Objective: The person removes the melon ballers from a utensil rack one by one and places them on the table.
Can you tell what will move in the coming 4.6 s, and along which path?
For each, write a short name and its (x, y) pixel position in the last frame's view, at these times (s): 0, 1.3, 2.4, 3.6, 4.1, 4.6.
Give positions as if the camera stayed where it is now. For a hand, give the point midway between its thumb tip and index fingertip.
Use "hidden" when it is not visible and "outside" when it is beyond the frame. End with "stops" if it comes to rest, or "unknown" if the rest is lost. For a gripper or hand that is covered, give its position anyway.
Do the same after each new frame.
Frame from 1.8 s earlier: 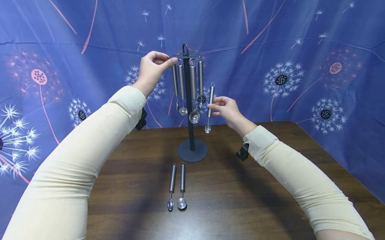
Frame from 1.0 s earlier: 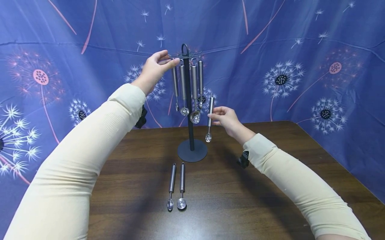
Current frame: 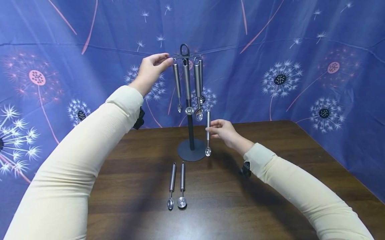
small oval steel melon baller: (208, 132) (198, 167) (193, 182) (191, 183) stops
right hand: (211, 128) (201, 162) (195, 176) (194, 177) (197, 173) (202, 158)

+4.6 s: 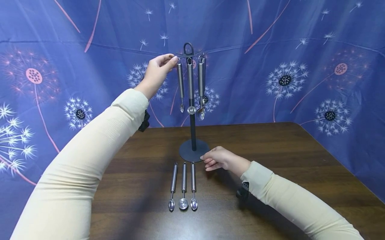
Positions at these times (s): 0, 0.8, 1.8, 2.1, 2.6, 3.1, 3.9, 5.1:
round steel melon baller: hidden hidden hidden hidden (205, 82) (203, 83) (205, 83) (219, 82)
right hand: (206, 160) (214, 122) (216, 79) (214, 73) (208, 74) (206, 74) (208, 74) (224, 77)

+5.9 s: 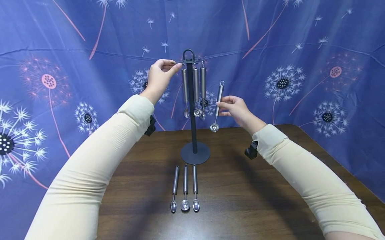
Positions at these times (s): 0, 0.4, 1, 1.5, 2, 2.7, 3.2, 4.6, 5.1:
round steel melon baller: (218, 107) (215, 115) (215, 126) (214, 130) (213, 138) (214, 144) (214, 149) (207, 180) (206, 182)
right hand: (222, 102) (219, 111) (218, 122) (216, 126) (216, 133) (216, 140) (217, 145) (209, 175) (209, 178)

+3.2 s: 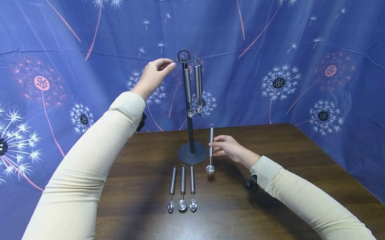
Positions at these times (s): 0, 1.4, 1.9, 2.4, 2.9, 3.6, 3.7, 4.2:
round steel melon baller: (211, 149) (204, 180) (204, 182) (203, 184) stops
right hand: (214, 145) (206, 176) (206, 178) (205, 180) (205, 180) (208, 175) (209, 174) (212, 160)

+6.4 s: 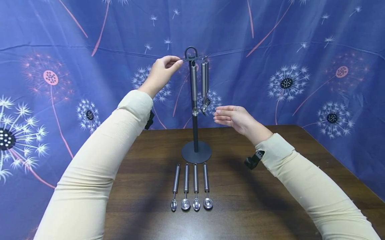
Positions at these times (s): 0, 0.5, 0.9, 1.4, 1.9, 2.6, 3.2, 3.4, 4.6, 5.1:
large steel scoop: (207, 86) (207, 86) (207, 86) (207, 86) (207, 87) (216, 87) (221, 104) (222, 112) (226, 144) (224, 158)
right hand: (222, 110) (223, 98) (217, 87) (212, 81) (210, 83) (219, 82) (224, 99) (225, 107) (229, 139) (227, 152)

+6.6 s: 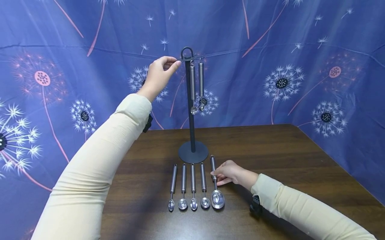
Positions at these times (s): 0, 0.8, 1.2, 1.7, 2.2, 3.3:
right hand: (216, 176) (217, 175) (218, 176) (219, 170) (218, 161) (216, 121)

